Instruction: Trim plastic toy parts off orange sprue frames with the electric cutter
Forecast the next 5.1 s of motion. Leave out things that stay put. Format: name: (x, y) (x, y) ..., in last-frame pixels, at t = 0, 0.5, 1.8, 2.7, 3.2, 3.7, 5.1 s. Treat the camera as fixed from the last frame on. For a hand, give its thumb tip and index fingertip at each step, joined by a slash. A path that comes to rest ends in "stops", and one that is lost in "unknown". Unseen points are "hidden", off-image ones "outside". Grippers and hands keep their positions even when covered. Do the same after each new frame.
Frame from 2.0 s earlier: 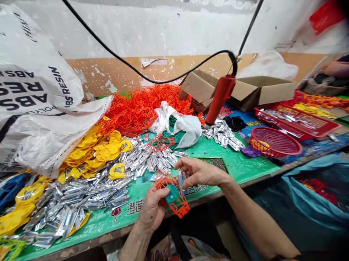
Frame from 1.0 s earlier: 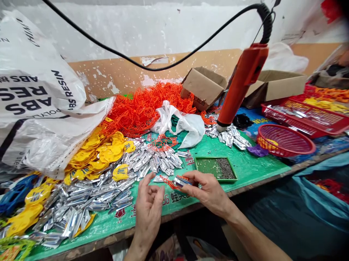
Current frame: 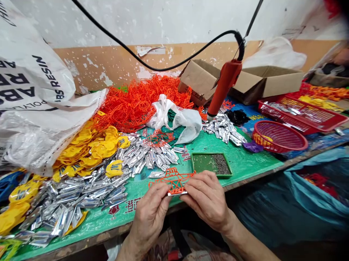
orange electric screwdriver: (224, 88) (224, 88) (224, 88) (224, 88) (224, 88) (224, 88) (226, 119)
orange lattice toy frame with teal panel: (174, 182) (178, 191) (183, 193) (182, 199) (175, 224) (179, 205) (183, 195)
silver plastic toy part: (177, 194) (178, 211) (185, 212) (183, 216) (181, 203) (179, 191) (184, 184)
left hand: (168, 197)/(178, 188) (170, 210)/(178, 203) (174, 212)/(181, 212) (174, 217)/(183, 213) (183, 211)/(180, 225) (182, 195)/(187, 199) (186, 188)/(190, 189)
right hand: (182, 195)/(183, 191) (185, 209)/(186, 205) (193, 207)/(191, 205) (187, 215)/(191, 220) (177, 207)/(186, 215) (217, 150)/(223, 138) (208, 127)/(211, 127)

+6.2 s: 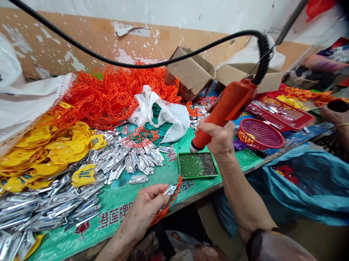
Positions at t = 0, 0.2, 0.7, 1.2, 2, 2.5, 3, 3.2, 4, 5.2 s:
orange electric screwdriver: (222, 115) (240, 110) hidden hidden hidden hidden (219, 121) (217, 122) (216, 122) (238, 114)
orange lattice toy frame with teal panel: (168, 201) (170, 201) (167, 205) (167, 205) (168, 206) (165, 203) (167, 192) (164, 185) (157, 186) (167, 188)
silver plastic toy part: (170, 191) (172, 190) (171, 191) (171, 191) (170, 193) (167, 190) (162, 188) (159, 186) (149, 186) (165, 198)
left hand: (173, 196)/(177, 195) (173, 196)/(178, 195) (174, 196)/(178, 195) (174, 196)/(178, 196) (177, 197)/(180, 194) (170, 196)/(175, 196) (162, 192)/(168, 198) (157, 190)/(163, 191) (151, 194)/(156, 186) (161, 201)/(169, 202)
right hand: (200, 123)/(204, 118) (209, 128)/(213, 117) (186, 164)/(192, 140) (183, 170)/(188, 173) (181, 177)/(182, 168) (192, 164)/(196, 141) (198, 129)/(201, 129) (198, 128)/(199, 128) (194, 130)/(200, 129) (211, 124)/(216, 119)

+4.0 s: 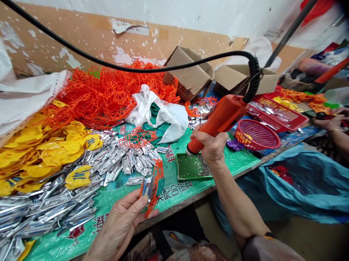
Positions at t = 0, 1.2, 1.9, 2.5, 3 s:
orange electric screwdriver: (216, 123) (239, 114) (217, 151) (218, 150) (220, 152)
orange lattice toy frame with teal panel: (154, 188) (165, 190) (159, 197) stops
silver plastic toy part: (146, 188) (163, 200) (157, 191) stops
left hand: (149, 196)/(153, 188) (159, 203)/(167, 204) (155, 193)/(159, 191) stops
right hand: (193, 131)/(198, 130) (210, 126)/(215, 120) (176, 180)/(186, 154) (175, 177)/(181, 154) (172, 179)/(181, 157)

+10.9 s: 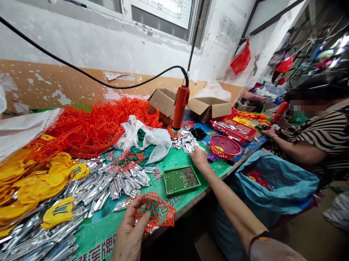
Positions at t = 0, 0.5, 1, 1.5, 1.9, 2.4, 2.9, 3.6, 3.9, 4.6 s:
orange lattice toy frame with teal panel: (155, 212) (150, 210) (147, 230) (145, 260) (150, 256) (148, 259) (147, 225) (149, 218) (150, 221) (151, 222)
silver plastic toy part: hidden (195, 150) (161, 210) (159, 235) (161, 231) (157, 235) (154, 239) (156, 240) (159, 245) (153, 251)
left hand: (150, 207)/(145, 196) (149, 206)/(142, 194) (148, 215)/(144, 209) (158, 223)/(154, 230) (152, 229)/(158, 235) (147, 225)/(161, 225) outside/(145, 226) (153, 253)/(156, 224) (152, 260)/(159, 230) (147, 257)/(159, 231)
right hand: (190, 153)/(193, 150) (192, 150)/(194, 151) (157, 212)/(153, 197) (158, 240)/(151, 224) (163, 240)/(155, 236) (163, 242)/(166, 250) (157, 234)/(157, 237) (164, 234)/(157, 232) (167, 241)/(158, 238) (165, 241)/(158, 238)

